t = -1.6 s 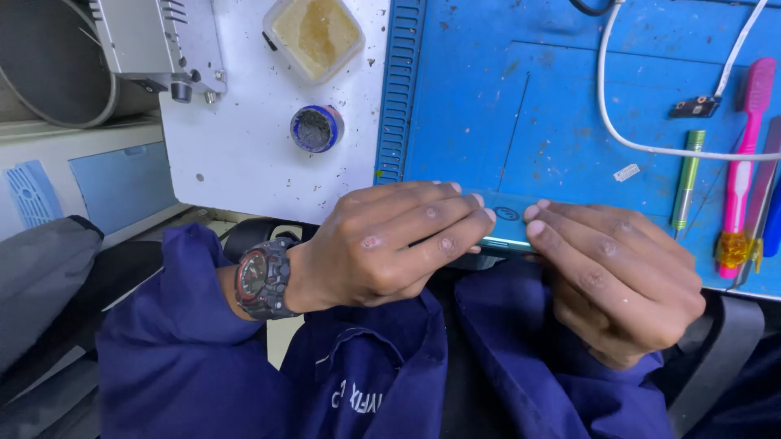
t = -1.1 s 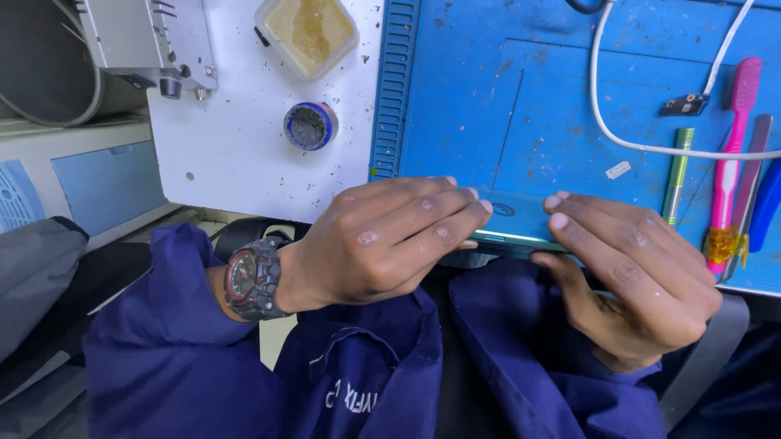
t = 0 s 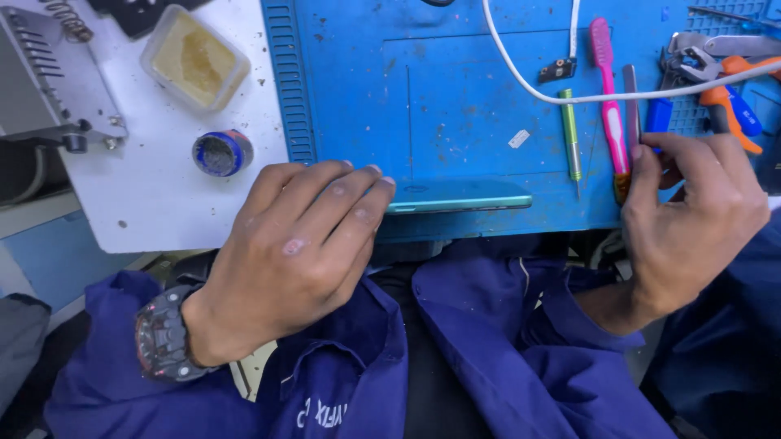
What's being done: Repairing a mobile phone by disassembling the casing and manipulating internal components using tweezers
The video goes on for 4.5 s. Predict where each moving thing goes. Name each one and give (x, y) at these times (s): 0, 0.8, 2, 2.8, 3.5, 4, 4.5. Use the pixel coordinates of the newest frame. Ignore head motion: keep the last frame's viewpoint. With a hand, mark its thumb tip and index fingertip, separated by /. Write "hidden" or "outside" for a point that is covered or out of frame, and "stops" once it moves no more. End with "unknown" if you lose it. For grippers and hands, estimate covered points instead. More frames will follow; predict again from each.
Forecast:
teal smartphone: (433, 196) (413, 202) (400, 201) (396, 203) (384, 199) stops
metal tweezers: (632, 127) (659, 261) (436, 272) (526, 289) (546, 210) (495, 185) (494, 184)
left hand: (373, 207)/(389, 183) (367, 192)/(371, 185) (381, 200)/(360, 190) (362, 202)/(360, 192) (356, 210)/(352, 195) (373, 217)/(357, 199) (367, 213)/(358, 199)
right hand: (647, 149)/(648, 140) (744, 303)/(722, 310) (454, 322)/(480, 322) (565, 331)/(579, 292) (566, 253)/(528, 199) (529, 170)/(496, 180) (526, 171)/(495, 178)

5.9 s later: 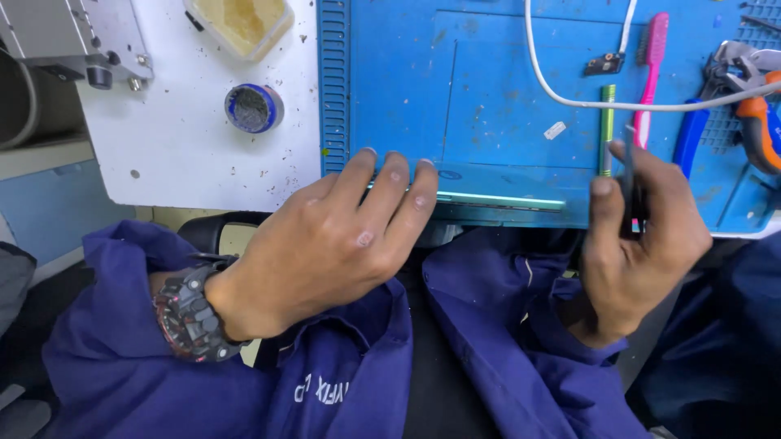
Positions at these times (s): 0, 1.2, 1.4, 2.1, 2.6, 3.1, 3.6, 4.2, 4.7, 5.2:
teal smartphone: (470, 191) (517, 217) (538, 224) (524, 256) (539, 222) (532, 185) (530, 187) (519, 172) (509, 164) (498, 144)
metal tweezers: (628, 177) (604, 176) stops
left hand: (403, 184)/(422, 171) (486, 325)/(492, 247) (533, 339)/(638, 297) (500, 328)/(663, 221) (481, 314)/(718, 215) (402, 284)/(538, 155) (387, 270)/(538, 151) (402, 272)/(498, 171) (412, 230)/(476, 177) (389, 243)/(464, 196)
right hand: (614, 176)/(627, 158) (478, 269)/(552, 122) (467, 266)/(551, 130) (435, 246)/(530, 151) (498, 253)/(551, 121) (577, 213)/(547, 86) (577, 219)/(546, 88) (568, 201)/(526, 90) (480, 217)/(544, 74) (470, 198)/(593, 71)

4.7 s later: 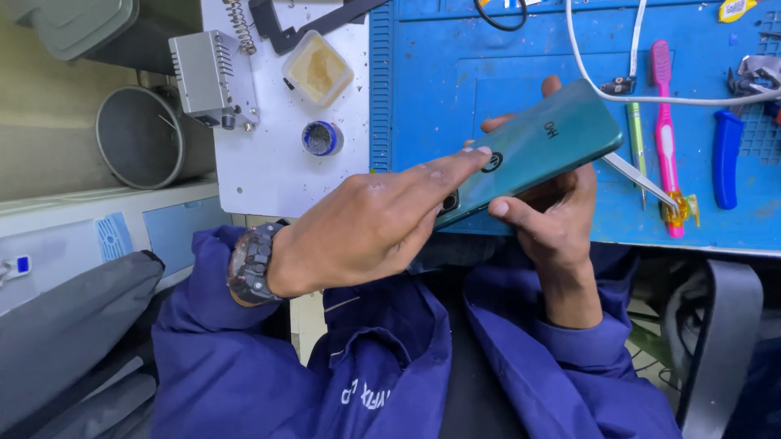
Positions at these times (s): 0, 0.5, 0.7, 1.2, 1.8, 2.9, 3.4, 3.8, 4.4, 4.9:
teal smartphone: (519, 154) (510, 140) (503, 140) (497, 147) (499, 149) (516, 149) stops
left hand: (437, 210)/(483, 158) (422, 226)/(479, 180) (415, 221)/(471, 173) (445, 208)/(484, 179) (459, 194)/(494, 166) (481, 196)/(489, 144) (464, 188)/(485, 159) (451, 183)/(463, 163) (470, 189)/(468, 171) (472, 184)/(471, 172)
right hand: (496, 200)/(555, 84) (486, 183)/(601, 78) (472, 193)/(600, 83) (472, 185)/(600, 83) (474, 195)/(601, 84) (495, 187)/(613, 90) (494, 186)/(608, 84) (481, 183)/(608, 98) (487, 187)/(604, 97) (488, 186)/(602, 97)

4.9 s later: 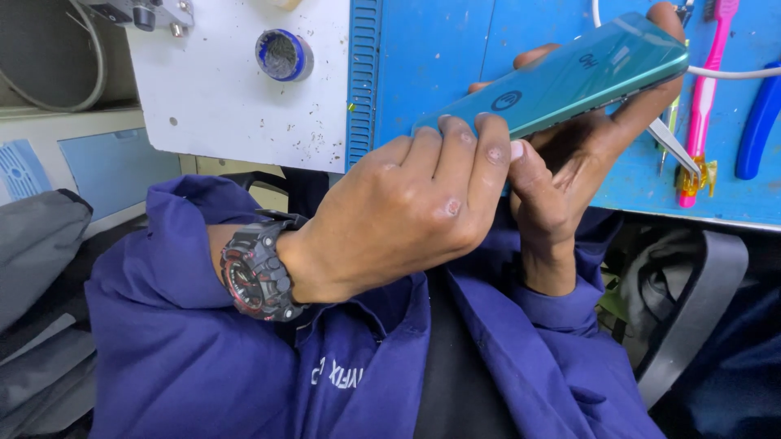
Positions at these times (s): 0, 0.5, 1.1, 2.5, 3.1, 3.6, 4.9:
teal smartphone: (543, 94) (541, 88) (514, 89) (596, 139) (597, 150) (605, 154) (519, 90)
left hand: (488, 138)/(486, 121) (478, 146)/(469, 103) (434, 131)/(443, 109) (579, 213)/(743, 88) (557, 224)/(755, 89) (537, 223)/(724, 93) (429, 137)/(428, 131)
right hand: (507, 143)/(662, 31) (500, 129)/(654, 39) (490, 137)/(635, 37) (514, 194)/(644, 58) (497, 198)/(642, 69) (502, 211)/(649, 79) (526, 130)/(660, 28)

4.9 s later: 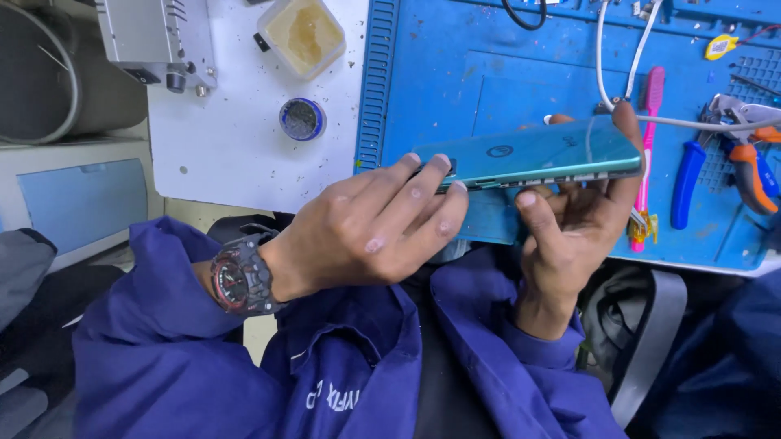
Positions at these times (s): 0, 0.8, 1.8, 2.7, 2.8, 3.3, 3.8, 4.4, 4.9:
teal smartphone: (525, 161) (511, 180) (521, 166) (500, 155) (500, 157) (498, 153) (494, 145) (500, 143) (502, 147)
left hand: (458, 198)/(454, 193) (464, 179)/(456, 181) (470, 175)/(456, 163) (464, 163)/(478, 159) (467, 165)/(482, 160) (469, 160)/(479, 157) (479, 150)/(475, 162) (466, 143)/(487, 158) (441, 141)/(484, 164)
right hand: (527, 190)/(625, 118) (598, 214)/(614, 165) (548, 221)/(587, 214) (501, 185)/(507, 190) (504, 184)/(506, 190) (491, 185)/(507, 184) (499, 177)/(507, 179) (502, 175)/(516, 177) (511, 180)/(518, 182)

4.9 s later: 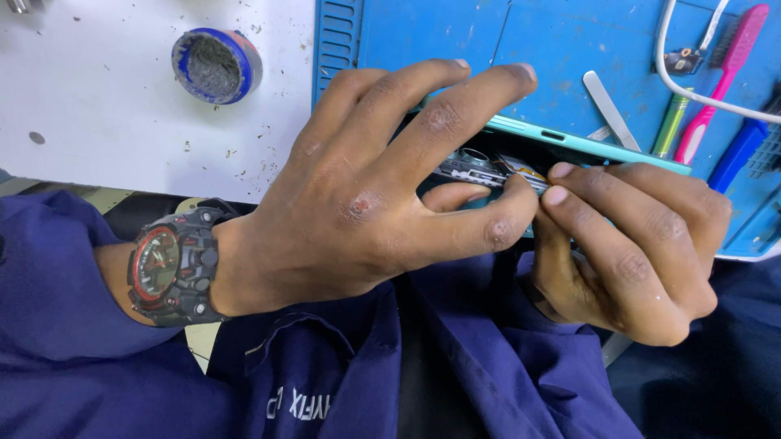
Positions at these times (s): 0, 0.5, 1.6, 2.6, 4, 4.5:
teal smartphone: (543, 149) (541, 147) (541, 149) (534, 149) (503, 159) (504, 159)
left hand: (445, 129)/(516, 183) (468, 129)/(520, 180) (472, 129)/(519, 181) (496, 138)/(501, 168) (456, 123)/(449, 166) (463, 127)/(449, 167)
right hand: (546, 198)/(553, 196) (546, 200)/(555, 193) (556, 200)/(550, 196) (524, 206)/(555, 187) (531, 199)/(538, 172) (530, 205)/(536, 177)

